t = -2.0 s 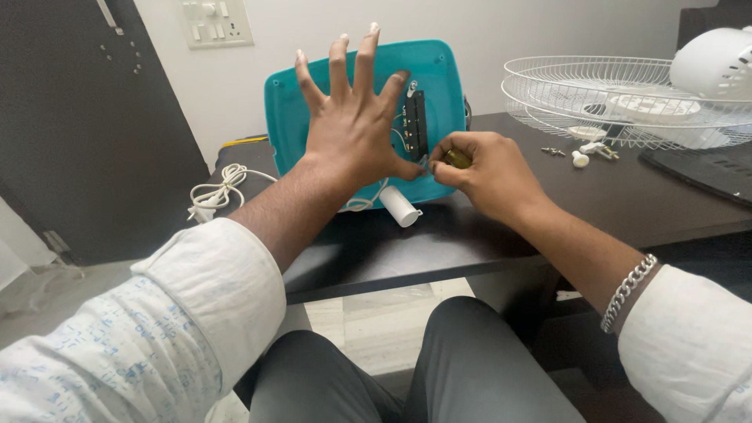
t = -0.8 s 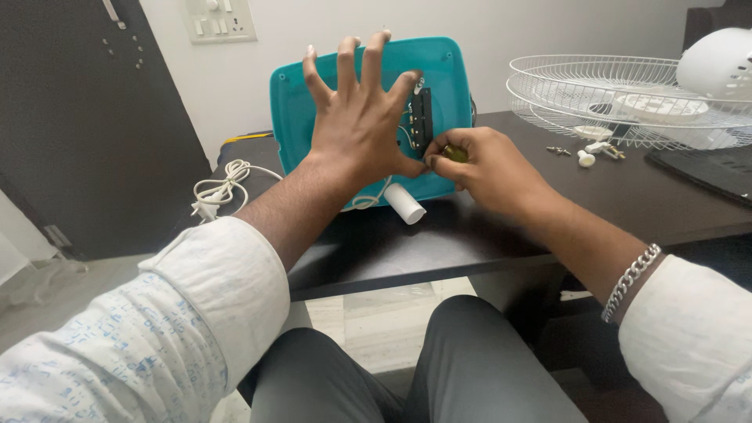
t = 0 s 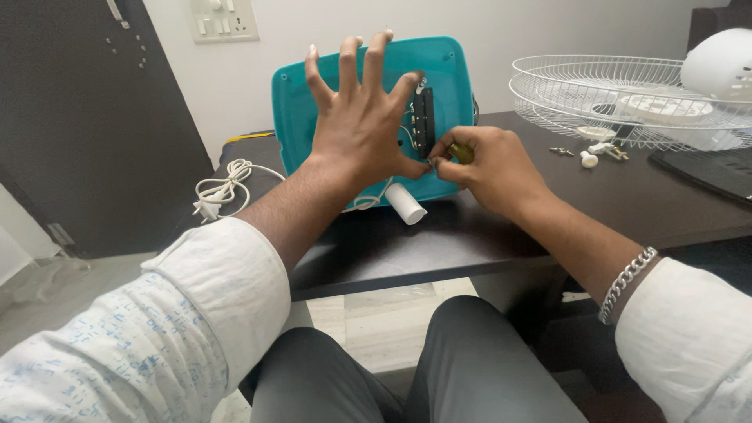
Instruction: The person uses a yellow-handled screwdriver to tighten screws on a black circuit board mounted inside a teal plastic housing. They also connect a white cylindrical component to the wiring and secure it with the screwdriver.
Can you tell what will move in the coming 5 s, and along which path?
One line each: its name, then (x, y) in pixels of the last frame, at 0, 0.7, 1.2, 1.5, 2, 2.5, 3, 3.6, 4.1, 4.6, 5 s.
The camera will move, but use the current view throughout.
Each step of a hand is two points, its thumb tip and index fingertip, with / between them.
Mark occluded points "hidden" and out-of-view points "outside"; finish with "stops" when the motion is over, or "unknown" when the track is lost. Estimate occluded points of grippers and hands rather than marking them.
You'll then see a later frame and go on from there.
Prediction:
yellow-handled screwdriver: (462, 153) (461, 152) (462, 152) (460, 152) (462, 153) (466, 152) (470, 151) (509, 144) (489, 168) (486, 168) (483, 172)
right hand: (440, 166)/(436, 156) (436, 162)/(434, 158) (440, 162)/(436, 159) (437, 161)/(436, 160) (435, 159)/(439, 154) (434, 158)/(450, 153) (435, 159)/(454, 150) (549, 80)/(502, 107) (469, 176)/(473, 159) (466, 174)/(471, 161) (460, 180)/(467, 164)

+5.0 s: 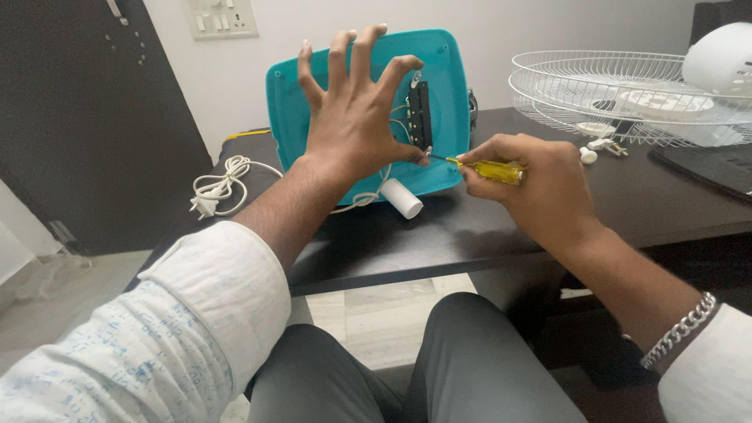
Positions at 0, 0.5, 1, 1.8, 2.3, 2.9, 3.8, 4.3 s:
yellow-handled screwdriver: (482, 168) (470, 168) (466, 172) (469, 161) (463, 172) (453, 151) (468, 156) (464, 158)
left hand: (413, 170)/(418, 65) (417, 166)/(419, 105) (427, 166)/(424, 154) (428, 164)/(427, 153) (425, 163)/(428, 150) (428, 166)/(422, 136) (362, 46)/(323, 44) (359, 47)/(321, 45)
right hand: (458, 176)/(466, 160) (449, 173)/(460, 154) (445, 177)/(456, 160) (443, 185)/(461, 138) (453, 188)/(448, 164) (459, 168)/(451, 136) (473, 175)/(472, 135) (470, 182)/(474, 162)

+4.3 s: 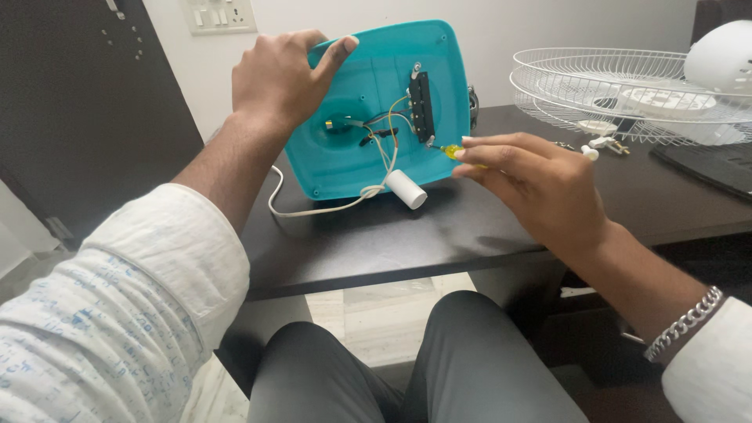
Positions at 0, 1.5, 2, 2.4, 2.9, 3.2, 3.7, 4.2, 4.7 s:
yellow-handled screwdriver: (454, 152) (466, 169) (452, 149) (473, 150) (456, 146) (461, 143) (461, 148) (453, 151) (453, 151)
left hand: (354, 47)/(318, 46) (361, 57)/(320, 59) (358, 59)/(320, 61) (362, 57)/(321, 58) (361, 57)/(320, 55) (361, 57)/(322, 57) (360, 57)/(320, 54) (363, 60)/(322, 61) (363, 60)/(323, 63)
right hand: (459, 175)/(463, 155) (456, 182)/(441, 145) (463, 163)/(448, 135) (457, 176)/(444, 148) (466, 168)/(456, 152) (482, 153)/(464, 119) (480, 161)/(462, 128) (461, 171)/(456, 148) (454, 174)/(443, 151)

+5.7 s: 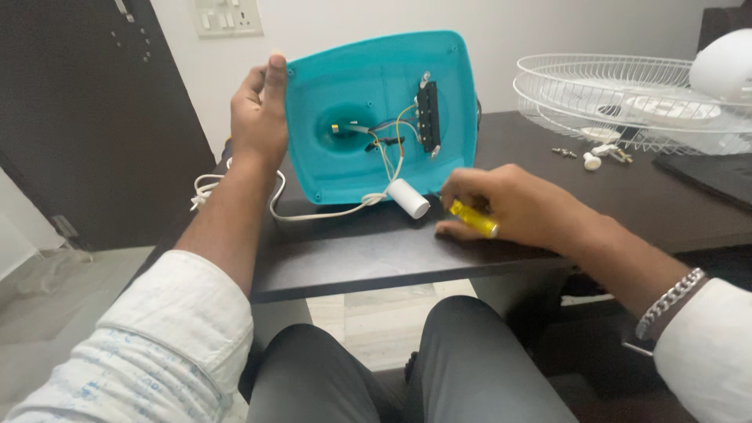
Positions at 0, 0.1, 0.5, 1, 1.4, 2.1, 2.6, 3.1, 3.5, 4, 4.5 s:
yellow-handled screwdriver: (465, 214) (465, 215) (488, 181) (485, 173) (478, 187) (486, 180) (482, 177) (480, 180) (478, 183) (472, 188) (441, 171)
left hand: (276, 62)/(292, 82) (276, 63)/(295, 89) (275, 59)/(295, 76) (284, 66)/(290, 80) (283, 68)/(291, 79) (283, 67)/(290, 79) (283, 70)/(291, 78) (289, 72)/(291, 75) (473, 195)/(454, 139) (489, 206)/(493, 187) (462, 184)/(459, 161)
right hand: (442, 231)/(449, 202) (443, 231)/(451, 210) (464, 188)/(478, 167) (465, 176)/(477, 162) (455, 191)/(477, 178) (456, 181)/(469, 175) (452, 178)/(463, 171) (447, 180)/(463, 173) (447, 186)/(458, 172) (458, 179)/(465, 161) (487, 128)/(510, 97)

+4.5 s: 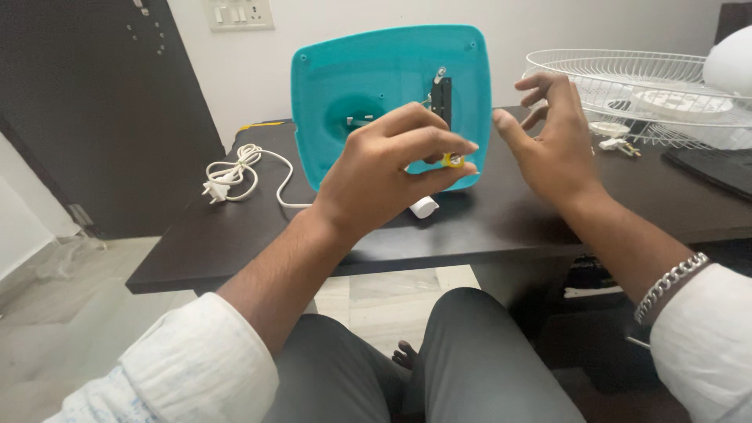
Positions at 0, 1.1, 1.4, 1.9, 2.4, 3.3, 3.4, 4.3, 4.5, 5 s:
yellow-handled screwdriver: (452, 159) (479, 169) (480, 169) (481, 170) (478, 169) (475, 147) (486, 145) (499, 145) (497, 148) (489, 158)
left hand: (473, 172)/(471, 148) (349, 41)/(346, 40) (351, 42)/(350, 37) (352, 41)/(349, 40) (353, 41)/(350, 42) (360, 34)/(348, 34) (367, 39)/(352, 36) (375, 39)/(361, 35) stops
right hand: (497, 116)/(522, 84) (457, 173)/(461, 156) (459, 172)/(463, 157) (459, 174)/(463, 158) (460, 174)/(460, 159) (461, 157)/(473, 135) (485, 156)/(489, 132) (512, 155)/(526, 138) (510, 154)/(531, 152) (485, 169)/(518, 150)

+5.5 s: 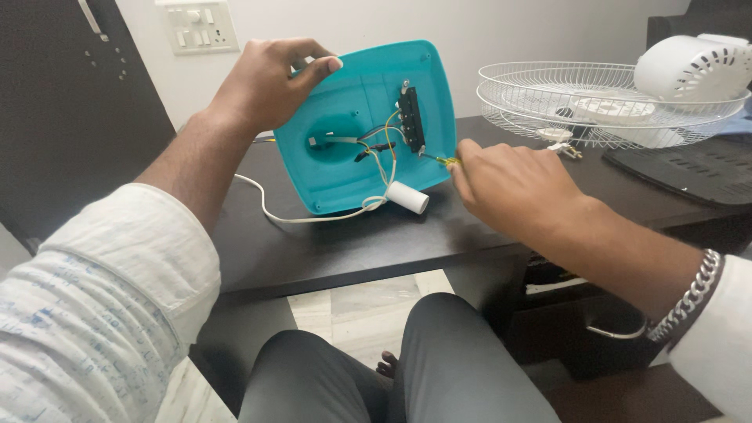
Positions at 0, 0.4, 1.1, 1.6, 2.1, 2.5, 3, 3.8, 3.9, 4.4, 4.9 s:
right hand: (458, 168)/(483, 175) (459, 175)/(481, 168) (443, 160)/(467, 164) (452, 174)/(456, 164) (451, 175)/(457, 165) (449, 173)/(456, 161) (451, 174)/(457, 162) (454, 162)/(471, 153) (456, 161)/(463, 148) (452, 155)/(470, 161) (455, 158)/(459, 150)

